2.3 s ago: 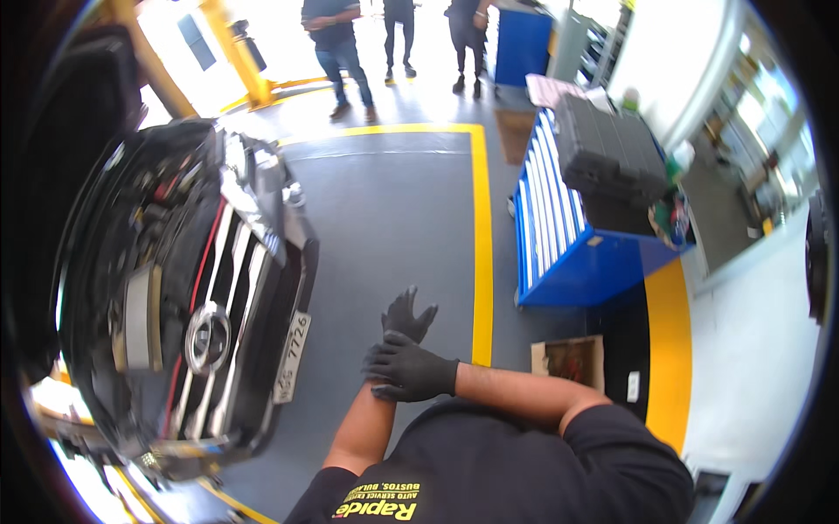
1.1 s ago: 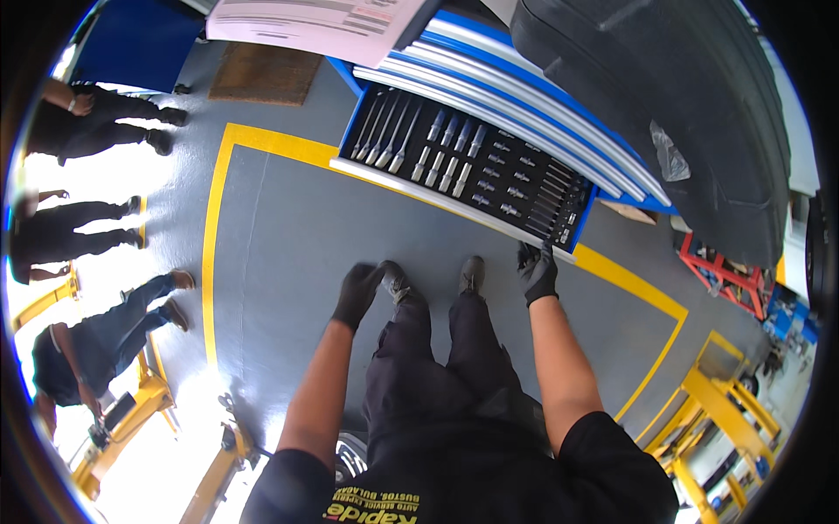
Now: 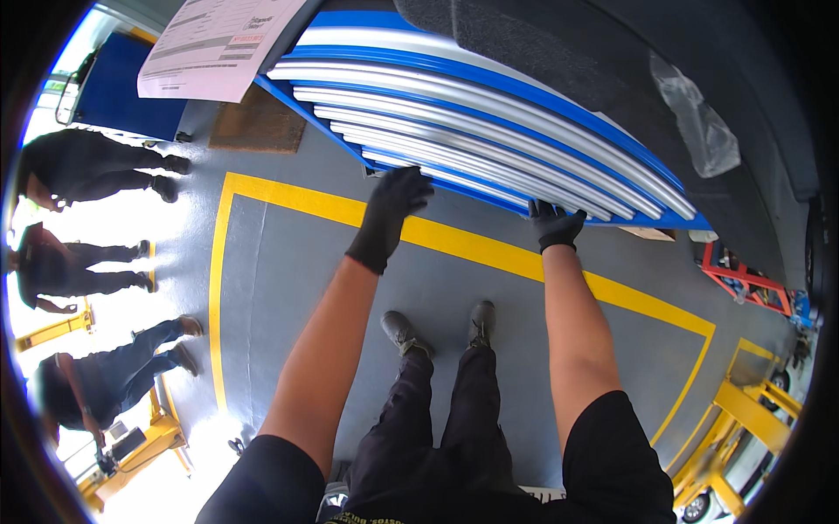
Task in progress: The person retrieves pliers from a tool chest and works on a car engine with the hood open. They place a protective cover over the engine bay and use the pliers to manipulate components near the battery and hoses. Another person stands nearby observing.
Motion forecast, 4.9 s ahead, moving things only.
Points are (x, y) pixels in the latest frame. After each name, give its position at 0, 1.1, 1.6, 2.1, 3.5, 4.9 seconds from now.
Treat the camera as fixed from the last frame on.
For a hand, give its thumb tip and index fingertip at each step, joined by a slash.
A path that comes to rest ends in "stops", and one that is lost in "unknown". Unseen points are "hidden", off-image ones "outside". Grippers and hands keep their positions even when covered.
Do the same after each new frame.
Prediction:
slip-joint pliers with dark blue handles: hidden hidden hidden hidden (404, 295) (464, 294)
deep blue tool drawer with cardboard boxes: (459, 191) (448, 221) hidden hidden hidden hidden
blue tool drawer with hammer and screwdrivers: (472, 144) (472, 144) (465, 176) (428, 241) hidden hidden
blue tool drawer of pliers: (478, 126) (478, 126) (478, 126) hidden (434, 271) (454, 190)
left hand: (406, 176)/(417, 168) (438, 215)/(431, 229) (410, 141)/(421, 157) (374, 279)/(392, 296) (315, 260)/(297, 227) (341, 381)/(372, 344)
right hand: (582, 202)/(559, 197) (554, 267)/(529, 273) (555, 377)/(550, 372) (588, 205)/(572, 193) (506, 380)/(512, 374) (469, 295)/(446, 279)

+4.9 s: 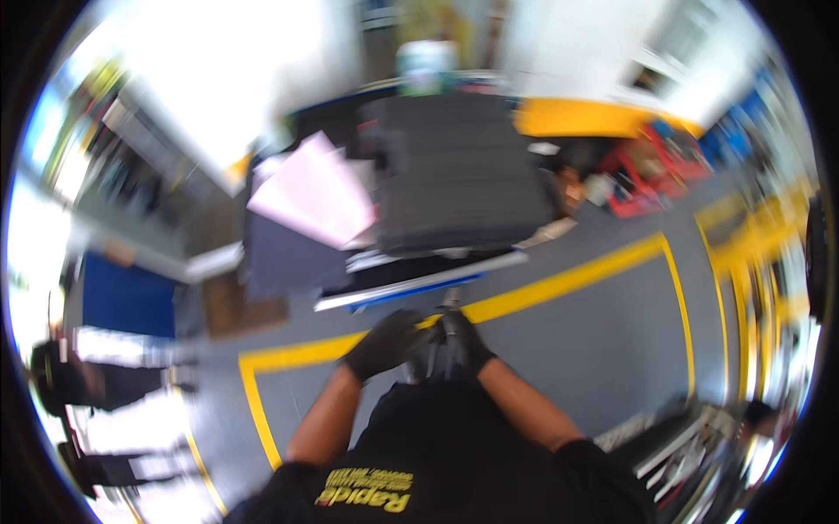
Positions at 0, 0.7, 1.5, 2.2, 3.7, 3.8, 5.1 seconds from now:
slip-joint pliers with dark blue handles: (448, 321) (495, 384) (430, 455) (436, 463) (372, 413) (362, 414) outside
black Vortex fender cover: (291, 249) (291, 249) (245, 238) (250, 237) (194, 327) (209, 332) outside
left hand: (421, 343)/(423, 327) (335, 242)/(339, 231) (250, 238)/(243, 237) (262, 253)/(244, 219) (192, 295)/(189, 292) (222, 317)/(217, 312) outside
right hand: (445, 308)/(435, 311) (499, 386)/(502, 384) (423, 446)/(438, 444) (417, 457)/(437, 452) (347, 402)/(354, 399) (328, 405)/(336, 405) outside

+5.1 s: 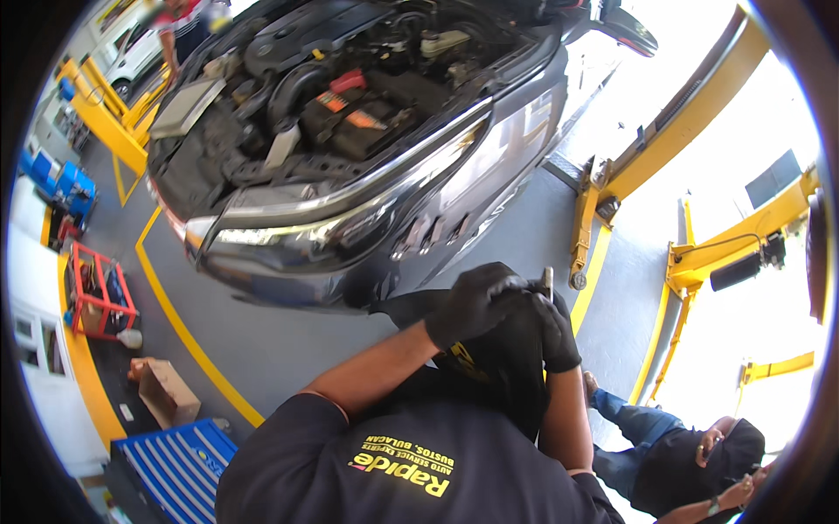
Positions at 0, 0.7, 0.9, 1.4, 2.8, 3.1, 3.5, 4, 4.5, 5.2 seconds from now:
slip-joint pliers with dark blue handles: (548, 288) (604, 171) (612, 148) (624, 106) (426, 34) (436, 54) (436, 63) (435, 53) (430, 55) (437, 66)
black Vortex fender cover: (492, 347) (563, 274) (551, 251) (489, 207) (436, 146) stops
left hand: (522, 298)/(521, 282) (577, 242)/(574, 235) (480, 279)/(473, 282) (239, 297)/(239, 291) (466, 56)/(452, 53) (472, 54)/(463, 44) (447, 74)/(449, 72) (450, 61)/(451, 58) (444, 62)/(445, 57) (446, 60)/(451, 62)
right hand: (533, 298)/(526, 282) (603, 235)/(599, 232) (646, 205)/(636, 199) (632, 82)/(633, 89) (421, 39)/(413, 37) (439, 62)/(435, 63) (437, 62)/(437, 66) (441, 47)/(438, 51) (436, 51)/(431, 50) (397, 22)/(400, 18)

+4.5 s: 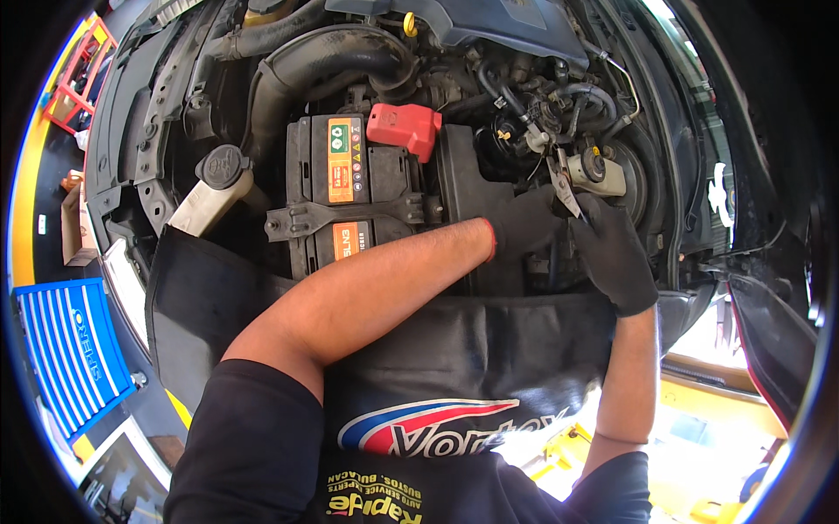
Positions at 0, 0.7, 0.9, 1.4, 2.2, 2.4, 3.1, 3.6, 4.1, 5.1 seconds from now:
slip-joint pliers with dark blue handles: (566, 199) (557, 212) (557, 212) (550, 208) (543, 194) (545, 193) (562, 204) (556, 202) (561, 195) (577, 211)
left hand: (570, 226)/(579, 213) (576, 225)/(577, 226) (571, 228)/(569, 230) (572, 211)/(568, 216) (568, 210)/(562, 214) (568, 208)/(562, 211) (585, 217)/(584, 238) (586, 201)/(587, 226) (587, 201)/(594, 218) (537, 183)/(540, 156)
right hand: (580, 217)/(576, 198) (587, 110)/(596, 101) (517, 76)/(526, 76) (525, 80)/(519, 67) (531, 87)/(521, 72) (522, 83)/(517, 73) (552, 251)/(563, 231) (566, 257)/(557, 236) (585, 253)/(577, 232) (582, 238)/(585, 237)

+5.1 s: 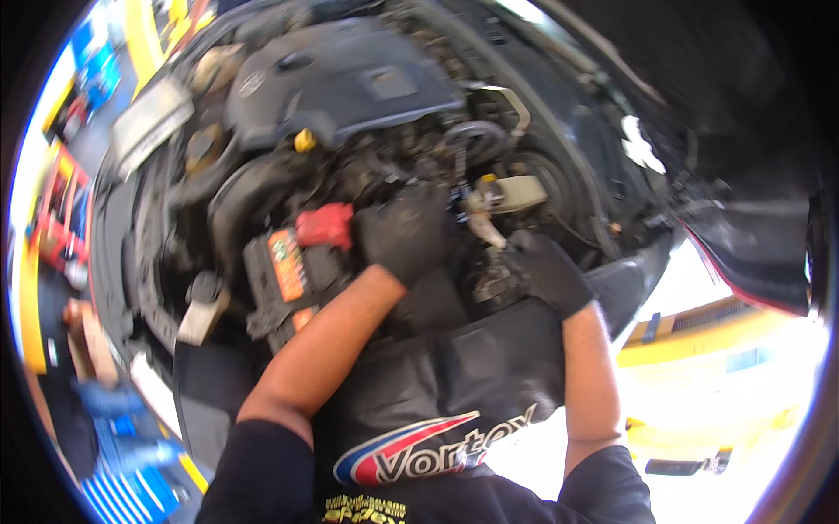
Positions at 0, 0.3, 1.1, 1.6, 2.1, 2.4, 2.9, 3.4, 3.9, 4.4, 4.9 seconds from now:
slip-joint pliers with dark blue handles: (490, 236) (485, 218) (524, 224) (518, 224) (517, 229) (514, 233) (512, 238) (501, 235) (505, 242) stops
left hand: (450, 228)/(445, 204) (452, 192)/(461, 169) (446, 178)/(437, 169) (439, 178)/(432, 169) (452, 176)/(443, 169) (467, 161)/(458, 156) (477, 143)/(457, 134) (407, 177)/(396, 163) (411, 170)/(409, 162) (409, 175)/(418, 172) (378, 158)/(395, 153)
right hand: (501, 257)/(508, 254) (489, 247)/(497, 241) (547, 244)/(540, 242) (538, 247)/(534, 240) (539, 252)/(536, 249) (540, 256)/(537, 248) (539, 255)/(537, 253) (531, 259)/(530, 260) stops

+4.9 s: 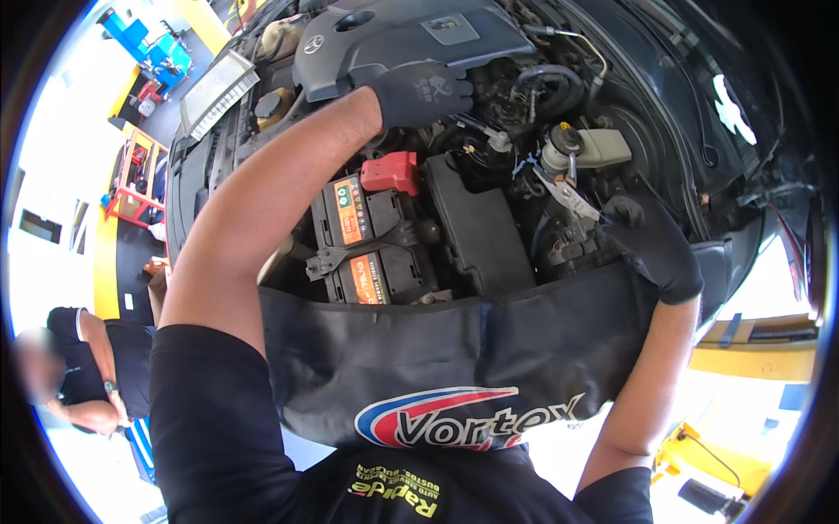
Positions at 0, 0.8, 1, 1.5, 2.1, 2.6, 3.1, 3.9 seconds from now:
slip-joint pliers with dark blue handles: (577, 203) (475, 182) (451, 192) (460, 155) (447, 151) (443, 151) (436, 152) (427, 154)
left hand: (444, 105)/(463, 100) (486, 252)/(483, 240) (456, 236)/(457, 237) (446, 196)/(445, 196) (451, 191)/(464, 188) (447, 206)/(450, 213) (413, 165)/(431, 180) (403, 167)/(412, 189)
right hand: (605, 227)/(604, 224) (499, 196)/(502, 206) (448, 196)/(454, 206) (460, 147)/(462, 162) (426, 169)/(432, 178) (426, 153)/(434, 169) (414, 151)/(413, 145) (407, 139)/(419, 156)

